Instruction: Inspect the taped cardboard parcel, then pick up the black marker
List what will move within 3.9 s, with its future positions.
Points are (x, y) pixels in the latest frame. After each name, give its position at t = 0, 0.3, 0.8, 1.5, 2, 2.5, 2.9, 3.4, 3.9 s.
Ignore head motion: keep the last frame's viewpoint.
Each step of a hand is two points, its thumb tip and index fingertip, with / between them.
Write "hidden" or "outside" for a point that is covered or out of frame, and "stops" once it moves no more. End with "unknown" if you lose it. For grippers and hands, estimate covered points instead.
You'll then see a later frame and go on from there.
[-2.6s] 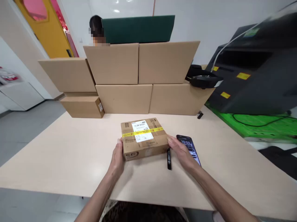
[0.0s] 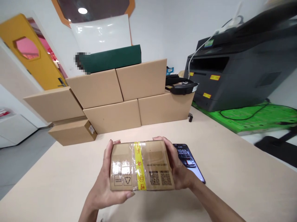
cardboard parcel with yellow tape: (141, 165) (135, 161) (144, 158) (144, 156) (142, 167) (143, 164) (137, 174) (137, 168) (143, 166)
left hand: (131, 195)/(110, 142) (131, 184)/(109, 152) (139, 208)/(132, 195) (127, 172)/(122, 151) (128, 175)/(118, 147) (130, 186)/(111, 142) (135, 191)/(119, 151) (139, 190)/(129, 159) (121, 193)/(113, 153)
right hand: (155, 188)/(162, 139) (168, 179)/(156, 132) (159, 148)/(151, 146) (156, 158)/(152, 137) (157, 167)/(151, 137) (161, 186)/(158, 131) (153, 190)/(140, 147) (157, 183)/(154, 143) (164, 189)/(173, 139)

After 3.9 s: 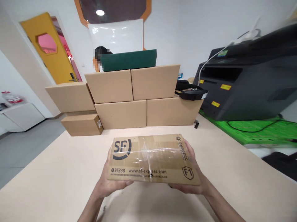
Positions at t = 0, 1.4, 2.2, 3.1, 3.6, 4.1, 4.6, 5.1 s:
cardboard parcel with yellow tape: (151, 159) (153, 162) (155, 159) (155, 152) (155, 156) (149, 141) (148, 143) (145, 143)
left hand: (130, 180)/(123, 145) (142, 176)/(129, 138) (138, 171)/(131, 141) (118, 153)/(128, 139) (138, 166)/(128, 140) (126, 152)/(125, 149) (127, 154)/(127, 148) (140, 163)/(123, 140)
right hand: (169, 183)/(183, 138) (164, 186)/(171, 146) (169, 180)/(182, 143) (179, 142)/(168, 141) (180, 144)/(168, 150) (180, 153)/(172, 146) (175, 152)/(170, 141) (165, 153)/(159, 149)

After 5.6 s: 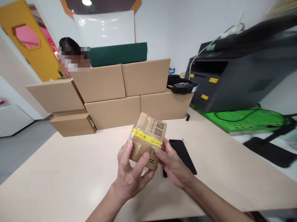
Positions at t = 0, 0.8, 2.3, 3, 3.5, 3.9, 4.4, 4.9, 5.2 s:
cardboard parcel with yellow tape: (148, 141) (157, 157) (151, 155) (145, 154) (143, 152) (142, 151) (139, 146) stops
black marker: (165, 173) (165, 173) (165, 173) (165, 173) (165, 173) (165, 173) (165, 173) (165, 173) (169, 166)
left hand: (148, 165)/(148, 156) (170, 189)/(176, 171) (127, 181)/(120, 141) (114, 154)/(121, 145) (121, 155)/(126, 155) (115, 158)/(122, 151) (123, 155)/(123, 149) (127, 158)/(124, 141) (126, 153)/(124, 140)
right hand: (156, 147)/(153, 134) (177, 159)/(177, 139) (170, 174)/(178, 131) (170, 167)/(165, 175) (168, 164)/(166, 175) (161, 168)/(165, 132) (158, 156)/(157, 126) (176, 162)/(166, 159) (167, 164)/(167, 168)

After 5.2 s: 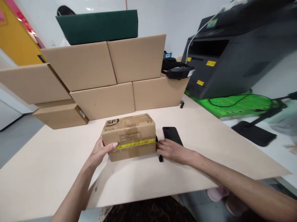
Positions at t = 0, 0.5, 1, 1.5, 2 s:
black marker: (159, 152) (166, 138) (115, 133) (133, 130) (174, 126)
left hand: (117, 143)/(116, 130) (115, 132)/(119, 132) (118, 133)/(119, 131) (118, 133)/(119, 130) (141, 165)/(145, 154)
right hand: (159, 150)/(159, 154) (174, 137)/(176, 133) (149, 130)/(149, 132) (158, 128)/(157, 129) (185, 136)/(173, 130)

